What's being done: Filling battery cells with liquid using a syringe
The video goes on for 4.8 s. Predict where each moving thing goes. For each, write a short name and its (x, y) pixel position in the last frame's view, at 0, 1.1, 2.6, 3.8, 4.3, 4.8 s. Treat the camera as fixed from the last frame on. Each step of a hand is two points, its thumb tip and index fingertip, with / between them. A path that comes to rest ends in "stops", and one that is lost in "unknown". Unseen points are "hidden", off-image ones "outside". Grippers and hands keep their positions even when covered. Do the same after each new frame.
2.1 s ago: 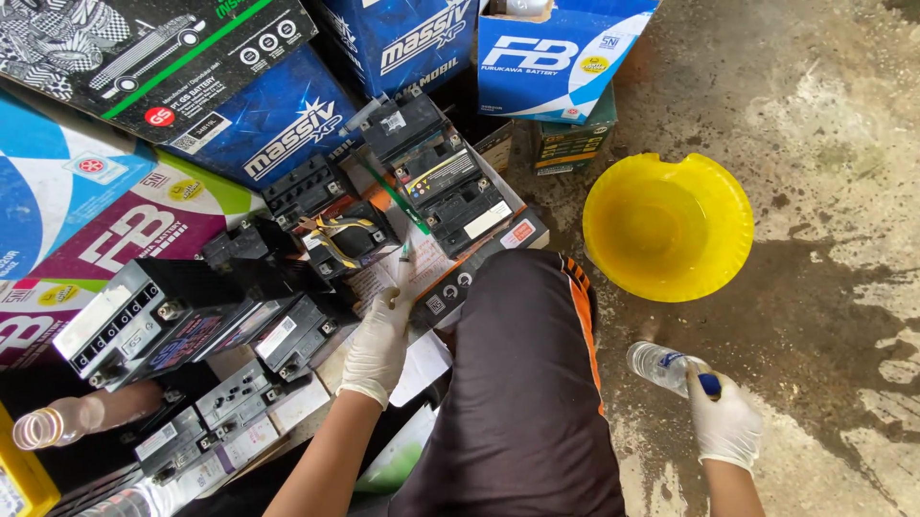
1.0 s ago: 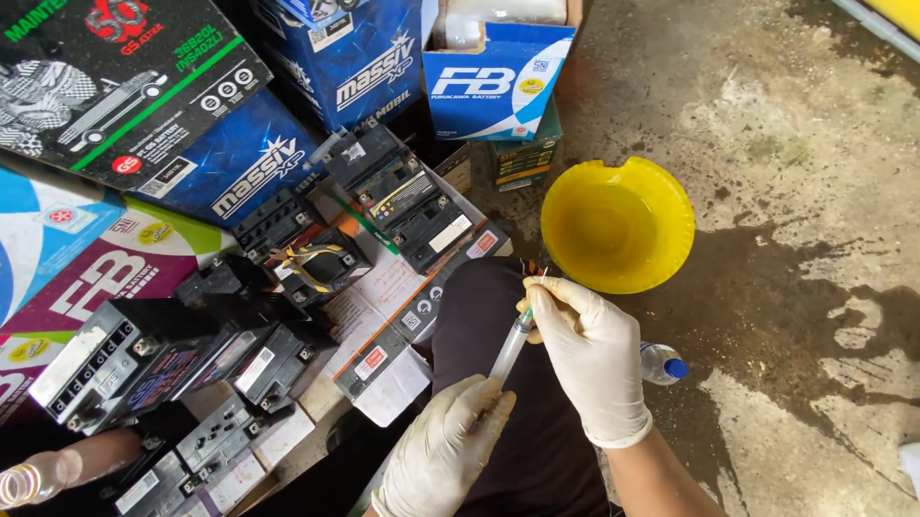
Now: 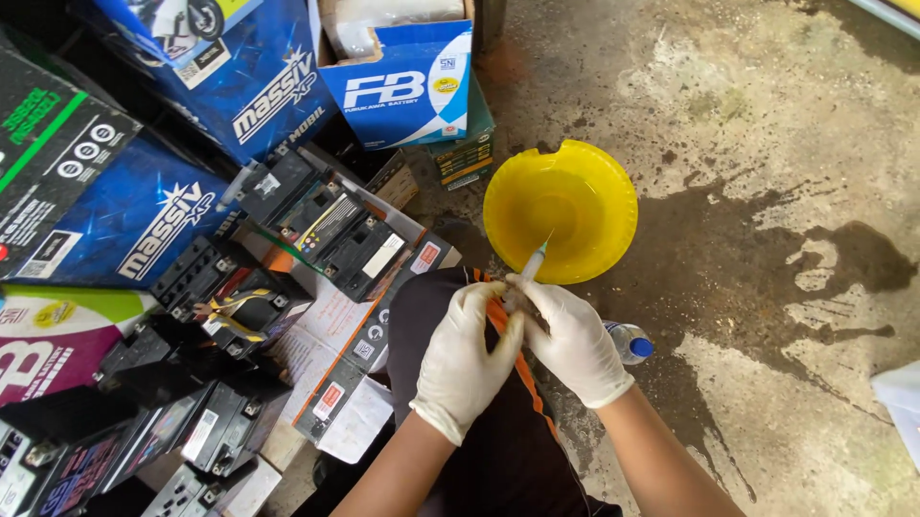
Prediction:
clear plastic syringe with green needle hub: (526, 276) (538, 235) (533, 230) stops
left hand: (516, 320)/(501, 289) (533, 252)/(516, 266) (528, 241)/(518, 261) stops
right hand: (520, 310)/(506, 271) (537, 263)/(528, 240) (529, 256)/(522, 234) stops

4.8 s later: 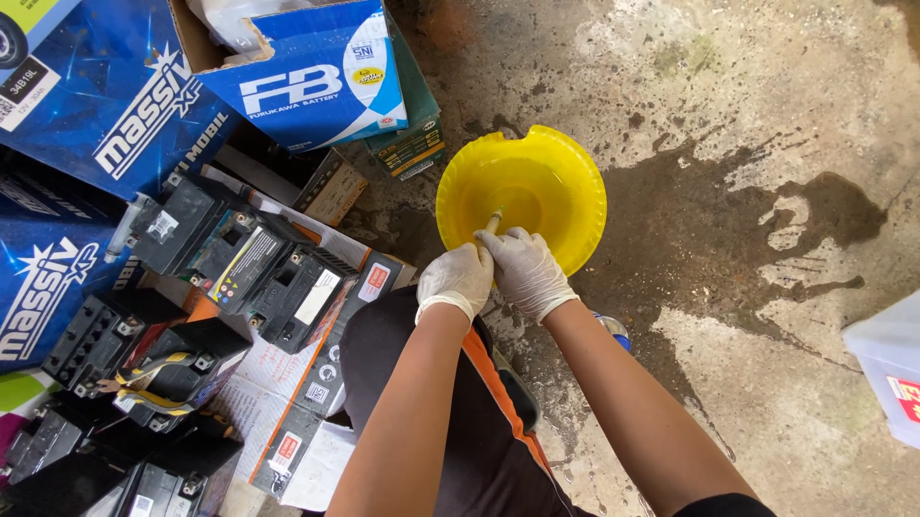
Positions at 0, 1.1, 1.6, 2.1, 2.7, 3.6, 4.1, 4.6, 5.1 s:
right hand: (490, 258)/(479, 236) (484, 254)/(475, 235) (489, 252)/(477, 238) (495, 249)/(481, 236) (497, 243)/(491, 231) stops

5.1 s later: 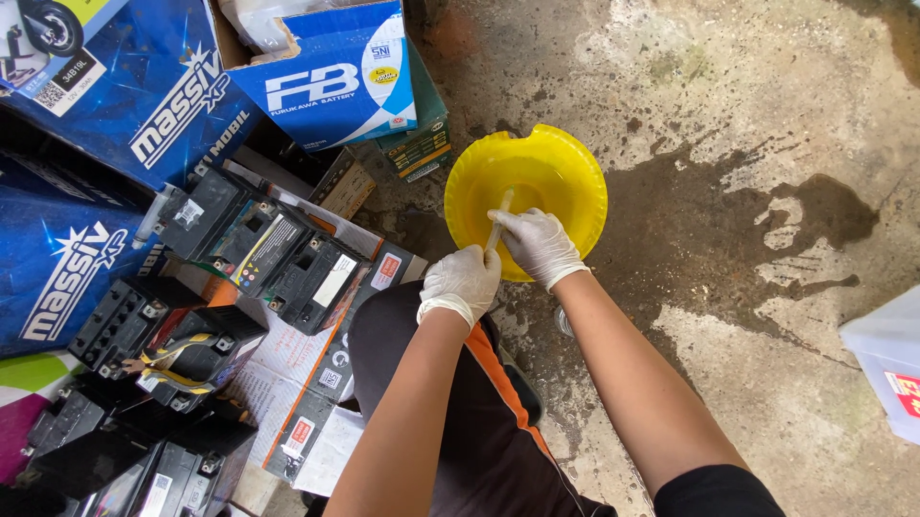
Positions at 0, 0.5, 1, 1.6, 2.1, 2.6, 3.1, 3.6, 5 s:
clear plastic syringe with green needle hub: (499, 221) (499, 224) (500, 224) (500, 224) (511, 219) (524, 236) (511, 243) (507, 247) (510, 255)
left hand: (491, 253)/(481, 274) (492, 254)/(482, 275) (493, 253)/(483, 275) (494, 256)/(484, 276) (499, 254)/(482, 275) (503, 281)/(489, 306) (494, 289)/(487, 316) (505, 270)/(487, 264) (520, 296)/(501, 231)
right hand: (503, 231)/(497, 220) (503, 234)/(497, 220) (504, 237)/(509, 201) (507, 236)/(518, 206) (512, 237)/(503, 213) (499, 313)/(514, 222) (490, 303)/(498, 232) (488, 288)/(490, 246) (493, 292)/(509, 238)

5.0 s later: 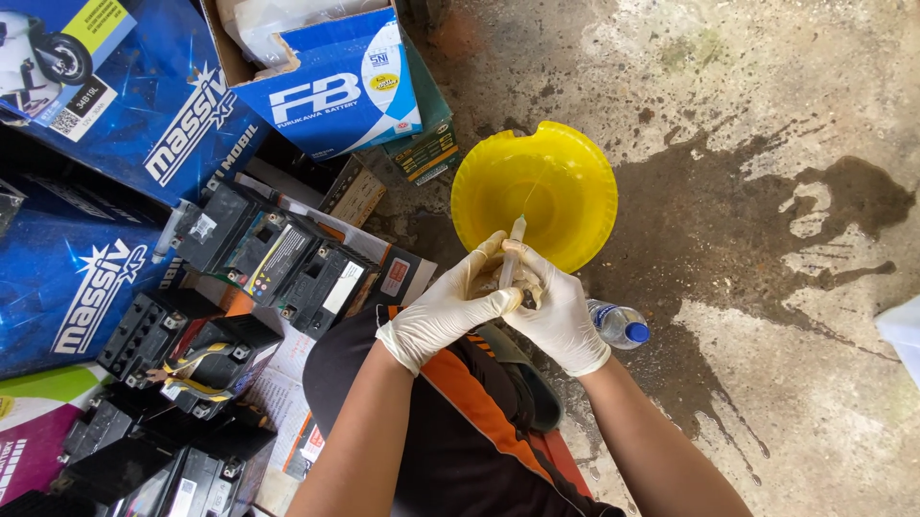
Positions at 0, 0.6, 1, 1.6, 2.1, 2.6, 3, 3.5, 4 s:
left hand: (522, 295)/(503, 230) (520, 287)/(508, 239) (504, 260)/(500, 235) (516, 282)/(508, 240) (514, 277)/(509, 236) (520, 284)/(511, 242) (516, 276)/(507, 243) (515, 272)/(510, 252) (514, 267)/(507, 248)
right hand: (495, 292)/(510, 237) (498, 290)/(507, 238) (492, 283)/(502, 236) (492, 280)/(504, 240) (501, 277)/(503, 238) (498, 277)/(502, 242) (492, 272)/(496, 246) (495, 269)/(494, 250) (497, 265)/(493, 251)

